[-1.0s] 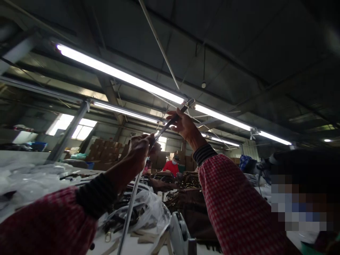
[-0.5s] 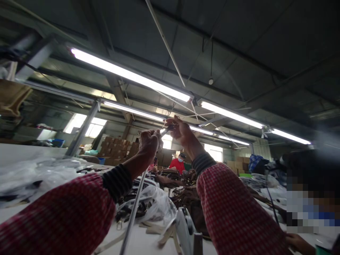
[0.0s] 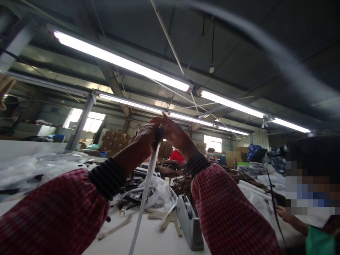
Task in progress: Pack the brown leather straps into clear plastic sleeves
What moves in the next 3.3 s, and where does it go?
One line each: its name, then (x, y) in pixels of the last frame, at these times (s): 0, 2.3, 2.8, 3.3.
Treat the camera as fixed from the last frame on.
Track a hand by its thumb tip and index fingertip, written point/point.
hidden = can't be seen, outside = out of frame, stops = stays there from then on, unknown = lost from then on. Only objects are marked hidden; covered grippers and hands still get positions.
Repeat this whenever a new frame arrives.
brown leather strap: (158, 138) (194, 184) (240, 181) (185, 223)
clear plastic sleeve: (147, 188) (240, 192) (281, 192) (202, 245)
right hand: (162, 113)/(155, 120) (252, 194)/(258, 206) (278, 193)/(301, 204) (217, 246)/outside

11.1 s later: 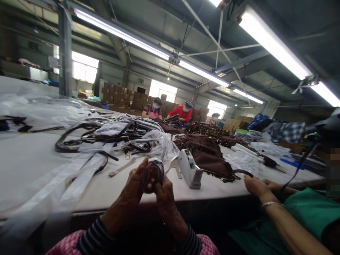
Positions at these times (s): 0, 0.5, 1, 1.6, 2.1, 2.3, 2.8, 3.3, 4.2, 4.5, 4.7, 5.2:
brown leather strap: (152, 175) (146, 176) (148, 184) (147, 179) (147, 175) (145, 175) (146, 177) (147, 176) (151, 174) (151, 177) (149, 177) (147, 172)
clear plastic sleeve: (152, 175) (146, 176) (148, 184) (147, 179) (147, 174) (145, 173) (146, 177) (147, 176) (151, 174) (151, 177) (149, 177) (147, 172)
pale paper strip: (122, 168) (122, 168) (122, 168) (122, 168) (122, 168) (122, 168) (122, 168) (112, 172) (180, 182) (181, 193) (180, 199) (197, 225)
left hand: (149, 158)/(154, 173) (150, 182)/(148, 178) (142, 189)/(142, 189) (149, 189)/(151, 186) (149, 186)/(151, 184) (146, 185)/(152, 183) (149, 185)/(151, 187) (144, 186)/(156, 178) (153, 162)/(152, 168) (155, 166)/(151, 172) (153, 167)/(149, 174) (151, 168)/(147, 174)
right hand: (152, 177)/(151, 175) (152, 178)/(148, 176) (154, 192)/(150, 181) (156, 187)/(151, 181) (156, 184)/(153, 185) (156, 186)/(152, 185) (140, 149)/(139, 151) (115, 171)/(118, 174) (182, 171)/(185, 175) (182, 176)/(182, 182) (181, 181)/(180, 188) (191, 204)/(191, 213)

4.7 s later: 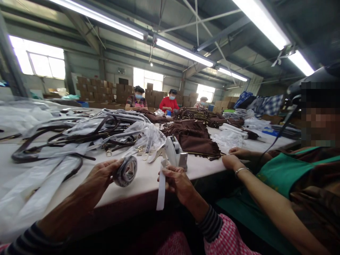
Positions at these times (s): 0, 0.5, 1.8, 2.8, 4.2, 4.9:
brown leather strap: (126, 171) (126, 166) (121, 168) (120, 164) (111, 161) (112, 163)
clear plastic sleeve: (126, 171) (126, 166) (121, 168) (120, 164) (113, 160) (112, 163)
pale paper strip: (161, 186) (182, 205) (210, 244) (201, 241) (141, 150) (132, 157)
left hand: (128, 160)/(127, 168) (129, 161)/(127, 167) (125, 170)/(123, 169) (121, 164)/(119, 165) (116, 158)/(116, 163) (114, 156)/(116, 162)
right hand: (162, 169)/(162, 176) (176, 188)/(177, 196) (202, 232)/(194, 223) (190, 224)/(193, 235) (156, 156)/(155, 159) (143, 162)/(147, 164)

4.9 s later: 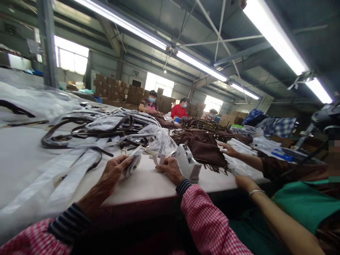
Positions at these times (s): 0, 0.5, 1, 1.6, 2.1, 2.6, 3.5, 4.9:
brown leather strap: (132, 162) (134, 162) (134, 168) (135, 178) (130, 183) (131, 165) (144, 171) (144, 171)
clear plastic sleeve: (132, 162) (134, 162) (134, 168) (135, 178) (130, 183) (131, 165) (144, 171) (144, 171)
pale paper strip: (155, 161) (159, 173) stops
beige paper strip: (162, 159) (177, 156) (173, 157) (138, 216) (137, 208) (140, 181) hidden (148, 173)
right hand: (156, 166)/(160, 168) (171, 161)/(169, 161) (164, 161)/(164, 163) (141, 196)/(143, 205) (139, 194)/(137, 192) (159, 181)/(160, 167) (153, 185)/(149, 188) (149, 178)/(150, 178)

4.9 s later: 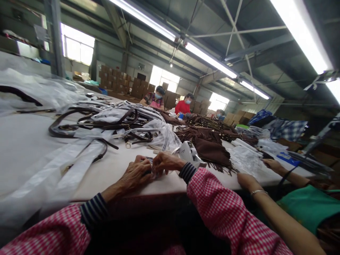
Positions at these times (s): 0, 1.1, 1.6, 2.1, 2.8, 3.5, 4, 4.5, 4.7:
brown leather strap: (149, 166) (150, 164) (153, 156) (152, 160) (150, 157) (150, 157) (147, 158) (147, 156) (145, 161)
clear plastic sleeve: (149, 166) (150, 164) (153, 156) (152, 160) (150, 157) (150, 157) (147, 158) (147, 156) (145, 161)
beige paper strip: (153, 169) (154, 162) (156, 158) (154, 164) (151, 159) (152, 158) (150, 158) (150, 155) hidden
left hand: (155, 175)/(155, 176) (155, 164)/(152, 167) (154, 162)/(152, 164) (151, 167)/(151, 167) (151, 161)/(148, 162) (149, 159)/(147, 163) (149, 160)/(145, 163) (148, 156)/(144, 161) (150, 162)/(145, 164)
right hand: (153, 173)/(154, 173) (162, 170)/(155, 159) (189, 163)/(185, 156) (203, 160)/(204, 163) (204, 169)/(208, 175) (153, 157)/(156, 163) (150, 157)/(156, 163) (155, 161)/(157, 161) (153, 163)/(149, 163)

